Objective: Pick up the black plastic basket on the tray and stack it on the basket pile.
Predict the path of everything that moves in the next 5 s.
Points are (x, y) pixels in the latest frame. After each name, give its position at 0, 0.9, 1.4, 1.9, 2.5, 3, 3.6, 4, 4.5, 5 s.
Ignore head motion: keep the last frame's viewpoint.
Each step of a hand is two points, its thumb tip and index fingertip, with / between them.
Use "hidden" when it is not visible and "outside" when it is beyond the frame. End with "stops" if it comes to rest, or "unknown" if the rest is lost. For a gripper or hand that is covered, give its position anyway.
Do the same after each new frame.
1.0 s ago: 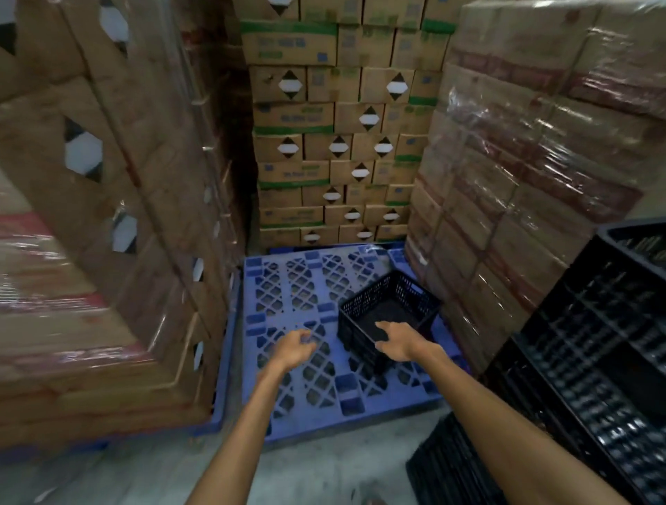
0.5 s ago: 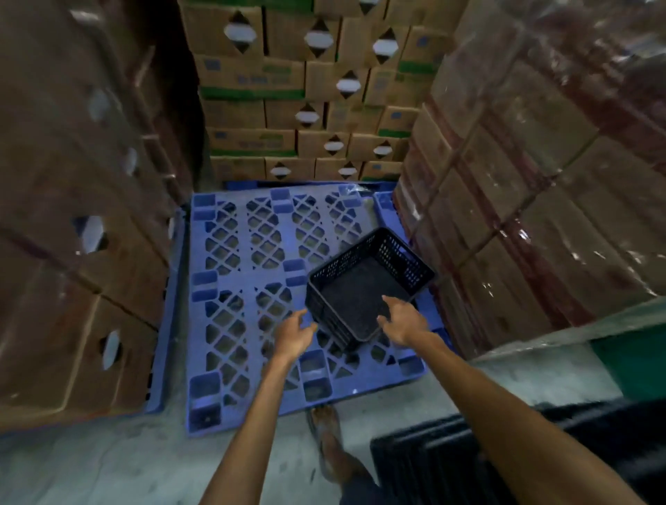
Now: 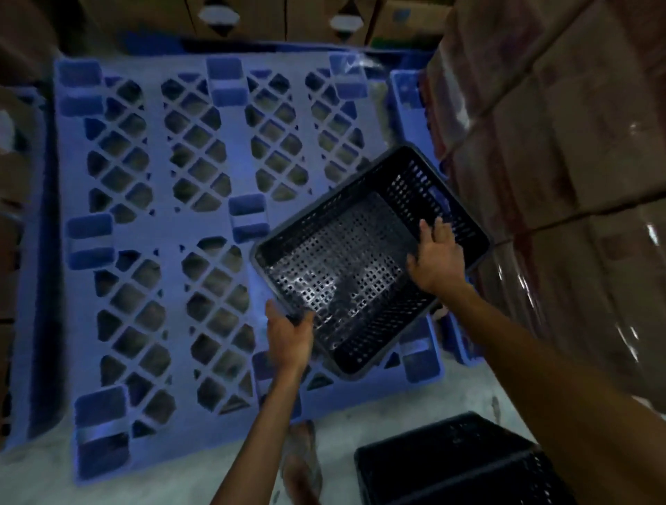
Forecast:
black plastic basket: (364, 260) (327, 305) (214, 383) hidden hidden hidden hidden hidden hidden hidden
left hand: (307, 309)/(267, 301) (227, 322)/(213, 314) outside unknown
right hand: (410, 255)/(429, 219) (426, 276)/(442, 267) (378, 337)/(386, 315) unknown

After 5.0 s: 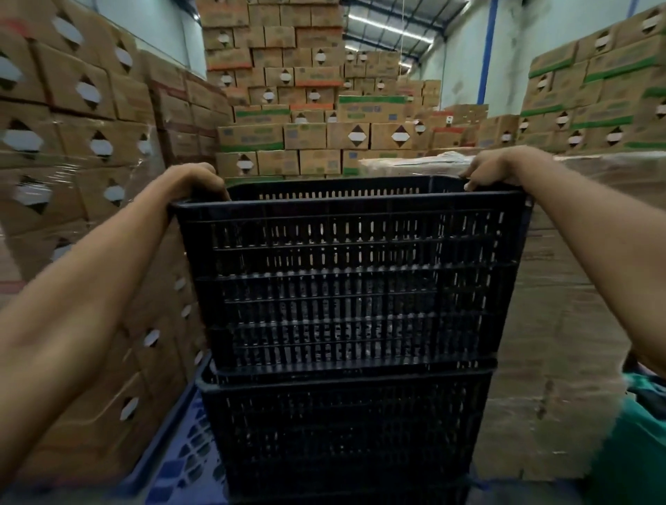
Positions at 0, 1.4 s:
left hand: (222, 192)/(222, 196) (223, 212)/(219, 184)
right hand: (466, 189)/(461, 182) (439, 203)/(445, 187)

